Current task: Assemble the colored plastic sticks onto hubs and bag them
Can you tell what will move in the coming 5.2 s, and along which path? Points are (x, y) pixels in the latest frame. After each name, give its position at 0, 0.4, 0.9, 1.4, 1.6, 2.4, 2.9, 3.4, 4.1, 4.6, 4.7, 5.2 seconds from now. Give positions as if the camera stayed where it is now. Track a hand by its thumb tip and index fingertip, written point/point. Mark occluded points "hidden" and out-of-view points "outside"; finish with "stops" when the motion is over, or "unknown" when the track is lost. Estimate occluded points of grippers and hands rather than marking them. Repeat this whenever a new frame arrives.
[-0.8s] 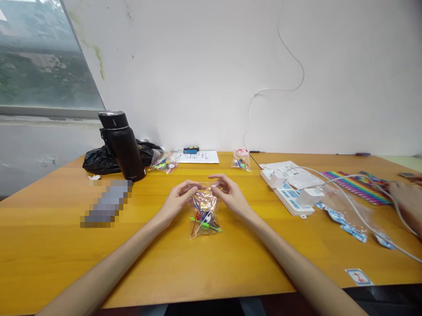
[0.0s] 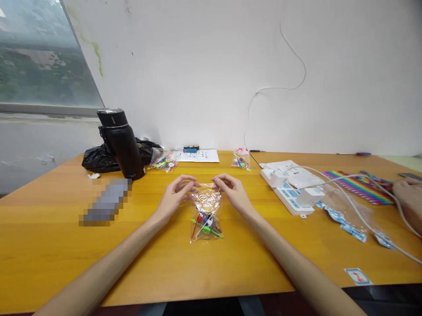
clear bag of assembled stick toys: (206, 215) (205, 217) (206, 219) (203, 217) (199, 206) (204, 183) (194, 177) (213, 169) (241, 162) (246, 166) stops
left hand: (196, 184)/(196, 182) (195, 186)/(196, 186) (200, 191)/(198, 186) (199, 189)/(196, 186) (193, 182)/(190, 180) (208, 204)/(202, 176) (202, 192)/(203, 182) (194, 183)/(200, 183) (201, 190)/(188, 200) (202, 191)/(192, 200) (202, 191)/(192, 200) (196, 187)/(196, 196)
right hand: (215, 180)/(213, 182) (214, 184)/(208, 185) (210, 188)/(210, 186) (211, 186)/(208, 181) (205, 202)/(200, 194) (212, 187)/(204, 174) (209, 187)/(208, 182) (215, 179)/(214, 178) (247, 166)/(246, 169) (254, 168)/(254, 169) unknown

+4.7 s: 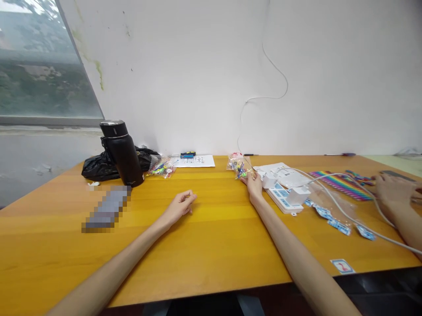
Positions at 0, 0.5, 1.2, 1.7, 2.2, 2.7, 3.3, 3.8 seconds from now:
clear plastic zip bag: (165, 168) (165, 168) (168, 168) (186, 173) (200, 195) (199, 190) (190, 186) (191, 190)
bunch of colored sticks and hubs: hidden hidden hidden (184, 173) (198, 194) (199, 189) (192, 187) (192, 191)
left hand: (199, 194)/(190, 203) (194, 190)/(194, 200) (174, 174)/(162, 162) (185, 179)/(182, 162) (193, 203)/(198, 182) (197, 202)/(196, 177) (191, 190)/(179, 170) (195, 197)/(189, 173)

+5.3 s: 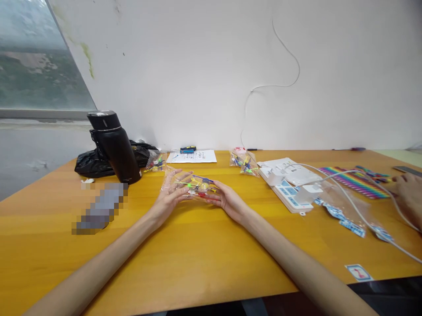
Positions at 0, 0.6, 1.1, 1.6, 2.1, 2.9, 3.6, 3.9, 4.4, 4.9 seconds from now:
clear plastic zip bag: (187, 184) (182, 184) (178, 181) (176, 177) (197, 176) (201, 175) (196, 169) (199, 166) (194, 167) (178, 179)
bunch of colored sticks and hubs: (200, 187) (202, 188) (210, 191) (207, 190) stops
red plastic stick: hidden (203, 200) (218, 199) (207, 198) stops
left hand: (188, 187)/(183, 170) (185, 185)/(179, 168) (182, 182)/(176, 166) (175, 179)/(173, 163) (183, 182)/(181, 169) (189, 186)/(187, 182) (185, 182)/(185, 184) (188, 185)/(189, 187) (178, 179)/(178, 180) (164, 172)/(163, 174)
right hand: (213, 182)/(206, 181) (214, 182)/(208, 183) (221, 182)/(216, 186) (218, 180)/(213, 180) (214, 182)/(211, 185) (220, 177)/(215, 179) (216, 180)/(217, 180) (203, 191)/(203, 194) (203, 193)/(201, 197) (216, 177)/(214, 176)

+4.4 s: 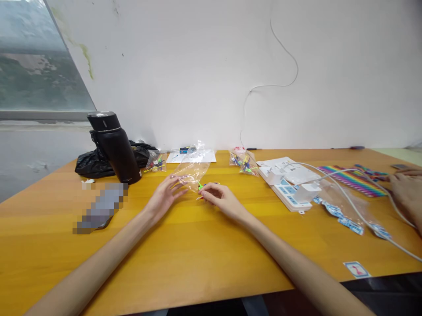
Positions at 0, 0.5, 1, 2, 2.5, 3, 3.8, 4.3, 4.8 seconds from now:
clear plastic zip bag: (193, 167) (178, 178) (172, 176) (162, 173) stops
red plastic stick: (206, 197) (206, 197) (206, 197) (206, 197) (212, 200) (212, 199) (210, 184) (189, 169) (173, 180)
red round plastic hub: (214, 199) (214, 199) (214, 199) (214, 199) (213, 198) (214, 199) (219, 185) (203, 179) (191, 188)
left hand: (178, 179)/(178, 180) (164, 172)/(163, 174) unknown
right hand: (203, 192)/(201, 196) (216, 176)/(214, 175) (213, 177)/(209, 182) (224, 179)/(219, 180) (215, 194)/(213, 193) (214, 196)/(215, 196) (218, 179)/(219, 183) (210, 184)/(206, 184) (200, 197)/(198, 193)

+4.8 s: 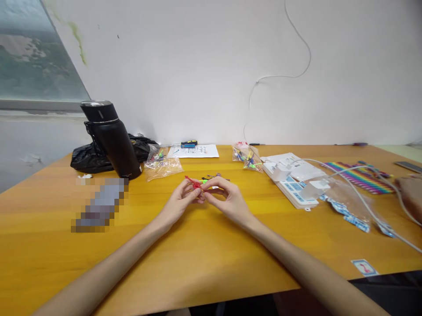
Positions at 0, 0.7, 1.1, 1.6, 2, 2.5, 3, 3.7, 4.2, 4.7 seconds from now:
red plastic stick: (192, 182) (198, 194) (197, 201) (206, 203) (203, 200) hidden hidden (219, 177) (206, 191) (205, 182)
red round plastic hub: (197, 185) (202, 192) (204, 201) (204, 201) (201, 197) (200, 200) (196, 196) (192, 191) (188, 189) (181, 184)
left hand: (202, 189)/(201, 187) (209, 200)/(210, 197) (212, 206)/(209, 204) (210, 204)/(208, 205) (207, 201)/(205, 207) (205, 202)/(205, 208) (205, 202)/(206, 210) (197, 194)/(199, 196) (201, 189)/(200, 190) (194, 182)/(193, 184)
right hand: (206, 194)/(203, 190) (205, 197)/(199, 192) (210, 203)/(201, 202) (210, 205)/(205, 203) (204, 202)/(202, 205) (205, 199)/(204, 208) (205, 199)/(204, 207) (220, 176)/(216, 177) (209, 189)/(207, 190) (216, 180)/(217, 186)

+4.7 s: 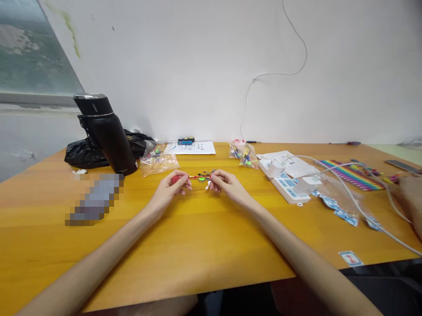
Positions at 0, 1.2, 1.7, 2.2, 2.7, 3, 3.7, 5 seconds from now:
red plastic stick: (198, 176) (200, 176) (217, 162) (205, 165) stops
red round plastic hub: (176, 180) (174, 180) (177, 181) (179, 183) (181, 184) (193, 180) (220, 171) (242, 173)
left hand: (189, 177)/(188, 179) (188, 177)/(186, 180) (191, 181)/(192, 186) (192, 181)/(193, 187) (185, 180)/(192, 182) (192, 182)/(195, 180) (192, 180)/(199, 184) (198, 187)/(201, 189)
right hand: (211, 175)/(212, 182) (214, 173)/(214, 182) (226, 163)/(226, 169) (216, 164)/(218, 168) (223, 161)/(223, 168) (206, 180)/(205, 177) (219, 174)/(218, 171) (217, 179)/(215, 179)

